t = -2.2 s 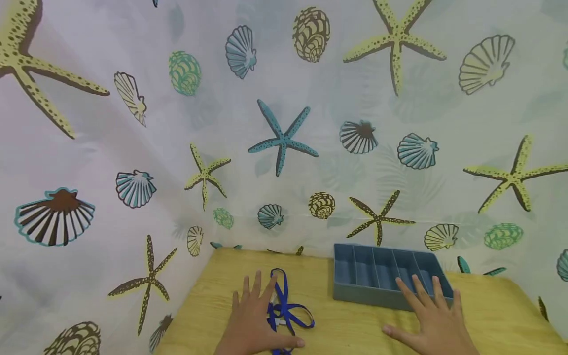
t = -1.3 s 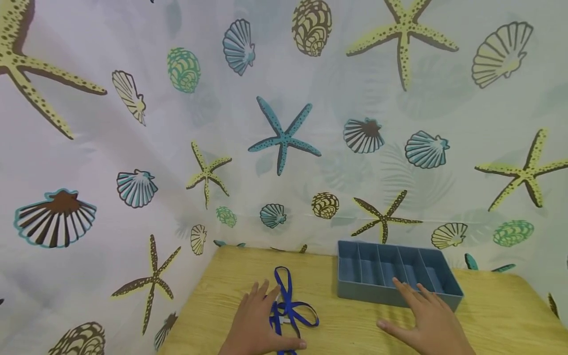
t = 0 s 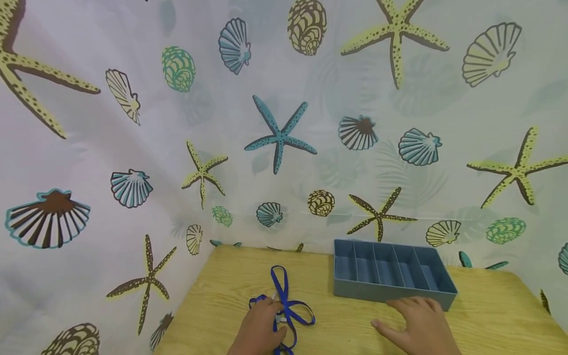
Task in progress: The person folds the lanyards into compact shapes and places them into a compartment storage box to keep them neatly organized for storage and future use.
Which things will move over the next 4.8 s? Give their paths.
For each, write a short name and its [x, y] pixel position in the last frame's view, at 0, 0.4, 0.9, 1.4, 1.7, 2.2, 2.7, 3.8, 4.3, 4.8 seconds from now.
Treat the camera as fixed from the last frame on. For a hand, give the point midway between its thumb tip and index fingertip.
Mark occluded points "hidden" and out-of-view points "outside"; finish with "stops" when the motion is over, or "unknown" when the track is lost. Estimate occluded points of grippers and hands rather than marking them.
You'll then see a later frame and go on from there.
blue lanyard with white clip: [280, 299] [280, 299] [281, 300] [281, 300] [281, 301] [281, 301] [282, 299] [287, 303] [293, 304] [299, 307]
left hand: [288, 312] [289, 315] [286, 317] [282, 319] [284, 320] [287, 314] [293, 307] [305, 307] [317, 304] [326, 300]
right hand: [375, 308] [373, 310] [373, 310] [373, 311] [373, 311] [372, 311] [366, 313] [352, 303] [340, 297] [333, 291]

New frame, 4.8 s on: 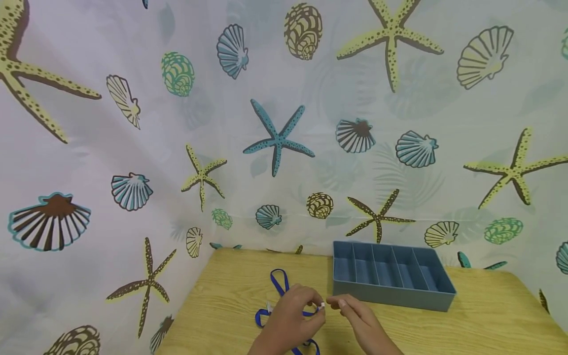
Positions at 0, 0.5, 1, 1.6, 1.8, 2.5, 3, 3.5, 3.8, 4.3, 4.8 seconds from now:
blue lanyard with white clip: [297, 308] [303, 309] [325, 318] [330, 321] [332, 319] [336, 308] [343, 304] [344, 299] [342, 297] [344, 298] [347, 297]
left hand: [325, 301] [327, 300] [327, 298] [323, 297] [322, 296] [309, 286] [297, 279] [288, 276] [284, 274] [277, 271] [268, 267]
right hand: [332, 292] [328, 291] [326, 296] [332, 304] [334, 304] [348, 302] [355, 299] [368, 297] [374, 297] [385, 304] [401, 304]

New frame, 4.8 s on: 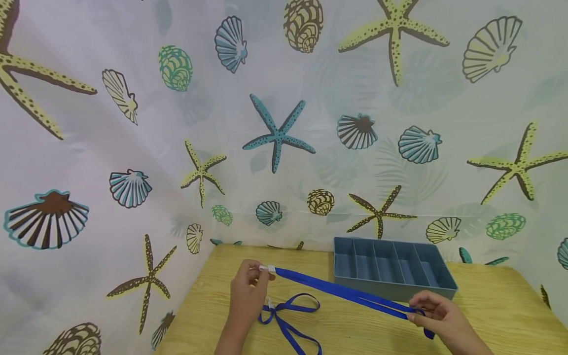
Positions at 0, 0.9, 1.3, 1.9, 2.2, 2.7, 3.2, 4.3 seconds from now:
blue lanyard with white clip: [348, 294] [353, 289] [352, 289] [352, 304] [347, 311] [329, 317] [333, 313] [339, 297]
left hand: [268, 264] [261, 263] [262, 265] [268, 263] [276, 266] [303, 272] [312, 272] [298, 265]
right hand: [402, 301] [427, 298] [431, 291] [428, 294] [423, 294] [357, 282] [324, 287] [339, 290]

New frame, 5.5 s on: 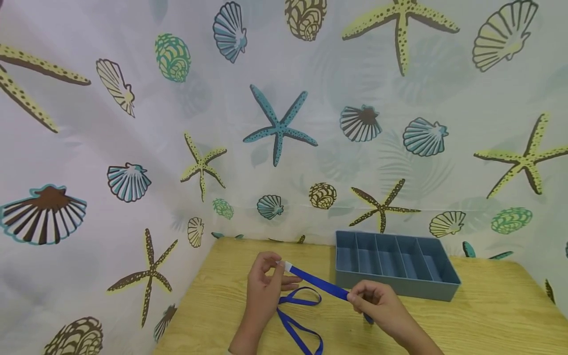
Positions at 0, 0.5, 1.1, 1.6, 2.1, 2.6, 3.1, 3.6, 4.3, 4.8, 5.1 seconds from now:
left hand: [285, 256] [288, 258] [279, 254] [273, 253] [265, 252] [259, 252] [256, 251] [257, 251] [257, 252] [259, 254] [261, 254]
right hand: [347, 292] [348, 290] [364, 289] [373, 296] [391, 304] [397, 313] [410, 317] [422, 318] [423, 308] [420, 302] [420, 298]

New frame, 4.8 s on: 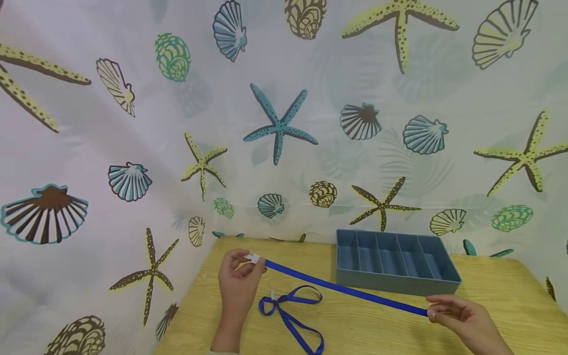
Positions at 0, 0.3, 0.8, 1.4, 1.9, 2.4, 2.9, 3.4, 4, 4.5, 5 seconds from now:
blue lanyard with white clip: [343, 290] [344, 288] [342, 294] [347, 285] [346, 284] [344, 284] [339, 308] [335, 312] [334, 314] [332, 311] [336, 309]
left hand: [260, 252] [262, 253] [260, 252] [254, 252] [254, 254] [255, 253] [275, 258] [293, 263] [314, 267] [328, 276] [333, 281]
right hand: [421, 300] [421, 295] [418, 291] [438, 297] [442, 297] [436, 291] [401, 280] [381, 277] [361, 273] [346, 279] [344, 281]

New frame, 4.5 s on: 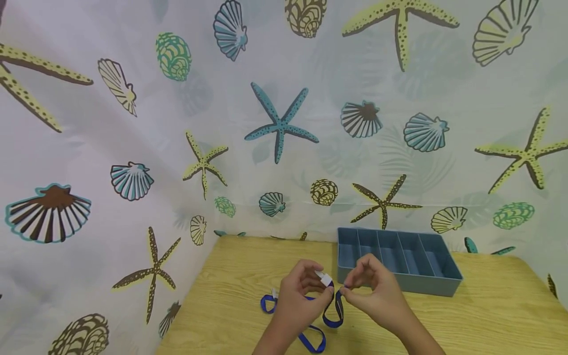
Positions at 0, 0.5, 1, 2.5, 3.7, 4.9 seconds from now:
blue lanyard with white clip: [333, 309] [338, 307] [340, 303] [327, 296] [332, 278] [334, 285]
left hand: [329, 273] [334, 278] [335, 278] [316, 261] [293, 253] [294, 255]
right hand: [347, 276] [346, 279] [345, 278] [328, 295] [371, 288] [373, 297]

